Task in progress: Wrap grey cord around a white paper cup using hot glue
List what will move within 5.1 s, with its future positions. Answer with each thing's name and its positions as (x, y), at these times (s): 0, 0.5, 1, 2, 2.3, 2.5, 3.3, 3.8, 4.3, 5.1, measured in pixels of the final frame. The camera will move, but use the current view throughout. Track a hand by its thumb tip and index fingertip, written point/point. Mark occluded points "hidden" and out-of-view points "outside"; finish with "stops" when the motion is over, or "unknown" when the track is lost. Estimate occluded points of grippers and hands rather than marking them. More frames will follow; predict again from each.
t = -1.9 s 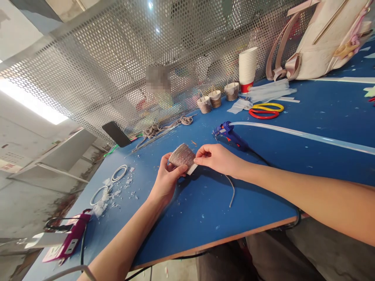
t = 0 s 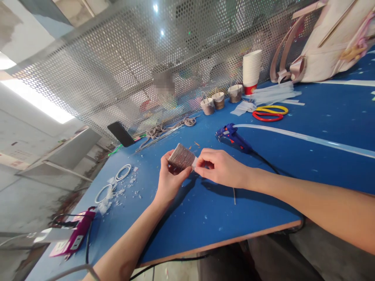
cord-wrapped white paper cup: (182, 158) (173, 155) (174, 155) (182, 157) stops
blue hot glue gun: (233, 137) (233, 137) (230, 136) (211, 163) (212, 163) (212, 168) (216, 160) (217, 157) (217, 155) (214, 163)
grey cord: (234, 192) (205, 191) stops
left hand: (192, 167)/(177, 156) (180, 161)/(169, 156) (184, 163)/(172, 156) (191, 165)/(177, 154) (191, 165)/(177, 153) (191, 166)/(177, 153) (192, 167)/(179, 151) stops

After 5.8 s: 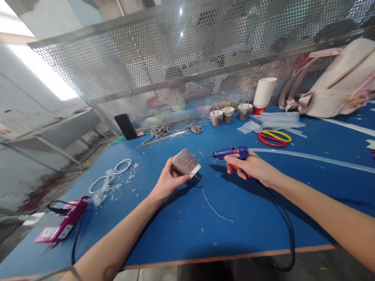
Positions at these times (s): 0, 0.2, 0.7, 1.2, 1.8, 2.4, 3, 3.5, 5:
cord-wrapped white paper cup: (186, 163) (184, 163) (184, 162) (188, 165) (191, 171) (193, 176) stops
grey cord: (210, 205) (210, 205) (210, 205) (210, 205) (209, 187) (224, 209) (224, 209) (224, 208) (228, 205)
left hand: (193, 176)/(184, 158) (191, 174)/(182, 158) (190, 173)/(179, 157) (195, 176)/(183, 159) (195, 183)/(186, 172) (199, 187)/(190, 181) (198, 187)/(187, 182) (197, 185)/(188, 181) (196, 185)/(189, 174)
right hand: (223, 158)/(229, 170) (221, 155)/(226, 162) (224, 157)/(225, 156) (225, 187)/(228, 188) (202, 188)/(208, 182) (206, 182)/(207, 186) (205, 183)/(208, 187) (207, 181)/(209, 186) (207, 176)/(209, 182)

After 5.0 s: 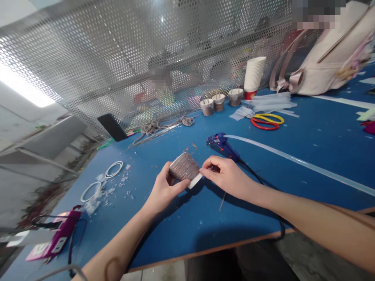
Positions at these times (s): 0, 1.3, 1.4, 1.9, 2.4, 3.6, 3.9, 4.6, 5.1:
cord-wrapped white paper cup: (185, 169) (185, 171) (185, 173) (189, 168) (182, 163) stops
grey cord: (224, 197) (225, 195) (226, 194) (221, 196) (212, 176) (210, 182) (209, 183) stops
left hand: (190, 180)/(182, 170) (179, 170)/(180, 169) (181, 172)/(180, 167) (185, 171)/(182, 164) (181, 172)/(180, 169) (144, 156)/(150, 157) (156, 158)/(155, 164) (156, 160)/(164, 155) (187, 175)/(193, 164)
right hand: (201, 170)/(203, 175) (199, 166)/(203, 174) (198, 167)/(202, 174) (199, 176)/(198, 167) (204, 156)/(202, 156) (203, 155)/(210, 157) (202, 161)/(209, 162) (202, 169)/(209, 171) (199, 169)/(208, 172)

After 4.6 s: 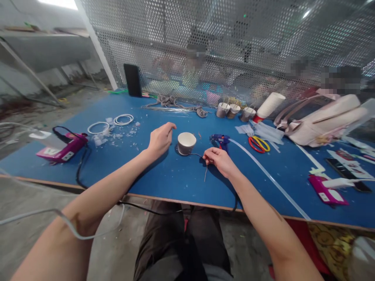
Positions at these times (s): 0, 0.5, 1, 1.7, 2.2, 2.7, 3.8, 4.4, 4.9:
cord-wrapped white paper cup: (186, 143) (186, 142) (193, 147) (190, 142) (185, 135) (186, 138) (173, 130) (179, 129) (179, 131)
blue hot glue gun: (220, 140) (220, 140) (220, 140) (220, 140) (220, 140) (220, 142) (223, 137) (223, 138) (211, 142)
grey cord: (206, 162) (207, 162) (209, 163) (206, 156) (198, 155) stops
left hand: (169, 130)/(176, 130) (187, 152)/(195, 147) (185, 149)/(192, 143) (192, 153)/(189, 138) (188, 145)/(181, 130) (191, 147)/(184, 133) (180, 142)/(181, 137) (186, 143)/(186, 139) (220, 157)/(214, 148)
right hand: (202, 152)/(205, 156) (200, 152)/(204, 157) (203, 151)/(204, 149) (200, 157)/(201, 154) (214, 180)/(209, 175) (218, 143)/(218, 143) (222, 144)/(221, 152) (220, 147)/(216, 152) (214, 152)/(209, 150)

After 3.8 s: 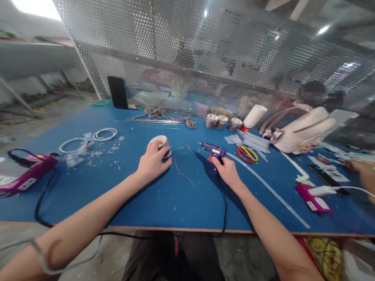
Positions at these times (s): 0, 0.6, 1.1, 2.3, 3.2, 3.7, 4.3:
cord-wrapped white paper cup: (161, 146) (167, 146) (167, 148) (167, 148) (167, 145) (192, 153) (191, 156)
blue hot glue gun: (213, 151) (211, 154) (199, 160) (200, 159) (214, 158) stops
grey cord: (183, 173) (183, 173) (183, 173) (183, 173) (183, 173) (183, 173) (202, 178)
left hand: (169, 158)/(170, 152) (174, 160)/(175, 155) (210, 176)/(204, 164) (211, 176)/(206, 170) (168, 153)/(168, 154) (193, 156)/(188, 153) (194, 161)/(191, 155)
right hand: (213, 158)/(212, 165) (210, 162)/(207, 167) (204, 170)/(198, 167) (205, 166)/(201, 162) (208, 159)/(204, 163) (204, 161)/(204, 160) (203, 163)/(206, 162)

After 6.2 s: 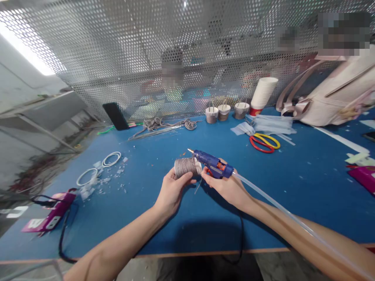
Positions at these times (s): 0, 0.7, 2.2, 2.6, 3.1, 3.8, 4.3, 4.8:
cord-wrapped white paper cup: (187, 167) (179, 161) (181, 163) (181, 164) (182, 165) (183, 167) (183, 168) (183, 171)
blue hot glue gun: (213, 165) (222, 175) (216, 184) (217, 183) (217, 183) (221, 176) (223, 171) (224, 169)
left hand: (195, 173)/(192, 164) (185, 170)/(184, 166) (184, 173)/(184, 170) (184, 175)/(184, 171) (184, 175)/(184, 170) (184, 177)/(186, 173) (184, 178)/(187, 173) (182, 181)/(185, 175)
right hand: (202, 172)/(206, 171) (213, 179)/(220, 184) (209, 187)/(215, 188) (211, 185)/(218, 189) (210, 187)/(218, 190) (213, 179)/(225, 187) (216, 177)/(229, 188) (217, 175)/(226, 188)

